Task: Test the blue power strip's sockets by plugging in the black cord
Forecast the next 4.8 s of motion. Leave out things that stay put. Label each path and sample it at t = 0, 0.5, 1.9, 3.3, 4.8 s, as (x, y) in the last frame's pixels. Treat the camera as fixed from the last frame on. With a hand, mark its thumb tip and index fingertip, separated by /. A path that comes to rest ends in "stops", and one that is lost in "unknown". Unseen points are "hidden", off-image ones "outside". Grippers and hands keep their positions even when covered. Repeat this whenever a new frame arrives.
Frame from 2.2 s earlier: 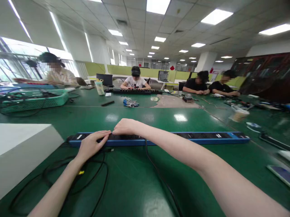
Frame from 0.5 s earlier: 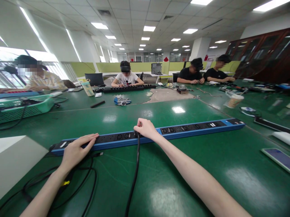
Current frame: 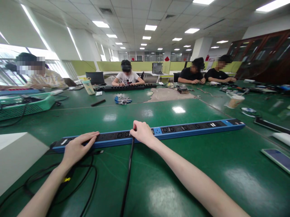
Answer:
black power cord with plug: (130, 169) (130, 170) (130, 169) (129, 170) (146, 162)
right hand: (133, 130)/(135, 130) (136, 130)/(135, 132) (136, 133)/(136, 132) (131, 131)/(133, 128) (143, 112)/(144, 112)

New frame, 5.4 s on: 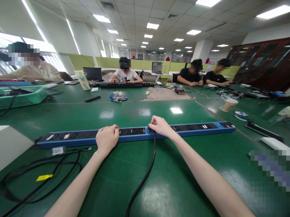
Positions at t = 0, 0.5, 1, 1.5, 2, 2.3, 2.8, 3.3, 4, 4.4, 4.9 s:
black power cord with plug: (151, 166) (147, 169) (147, 169) (148, 170) (146, 168) (146, 169) (146, 168) (178, 162) (176, 167) stops
left hand: (117, 128)/(119, 130) (117, 128)/(119, 130) (117, 129)/(119, 130) (117, 128)/(119, 130) (141, 135)/(143, 126) stops
right hand: (151, 125)/(152, 125) (148, 127)/(149, 126) (148, 127)/(149, 125) (148, 127)/(149, 124) (150, 121)/(150, 127) (148, 127)/(149, 125) (149, 124)/(149, 124) (178, 114)/(178, 115) (173, 123)/(174, 123) (172, 124)/(174, 124) (170, 125)/(172, 125)

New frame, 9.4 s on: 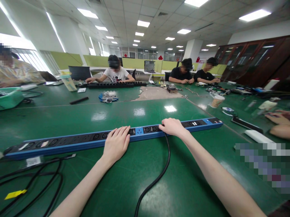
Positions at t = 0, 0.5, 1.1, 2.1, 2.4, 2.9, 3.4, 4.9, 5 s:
black power cord with plug: (166, 166) (178, 159) (170, 164) (169, 143) (165, 149) (166, 153) (166, 153) hidden (166, 152)
right hand: (161, 125)/(165, 128) (176, 109)/(181, 116) (174, 120)/(173, 121) (182, 105)/(186, 109) (177, 112)/(181, 117) (173, 117)/(177, 120) (171, 118)/(175, 120) unknown

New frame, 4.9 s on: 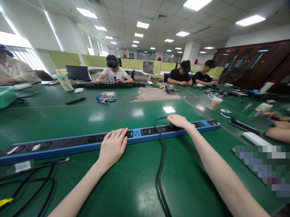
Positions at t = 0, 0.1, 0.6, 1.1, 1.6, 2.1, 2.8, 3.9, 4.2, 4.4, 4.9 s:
black power cord with plug: hidden (164, 154) (163, 153) (162, 154) (163, 154) (163, 153) (162, 153) (159, 151) (164, 152) (164, 153) (169, 154)

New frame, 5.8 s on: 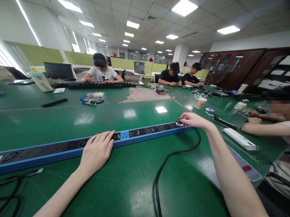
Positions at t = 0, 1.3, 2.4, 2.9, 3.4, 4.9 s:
black power cord with plug: (171, 154) (170, 158) (170, 158) (169, 158) (170, 159) (187, 155)
right hand: (181, 121)/(180, 121) (173, 123)/(177, 126) (173, 124)/(177, 126) (173, 123)/(177, 126) (172, 123)/(177, 126) (191, 120)/(194, 120)

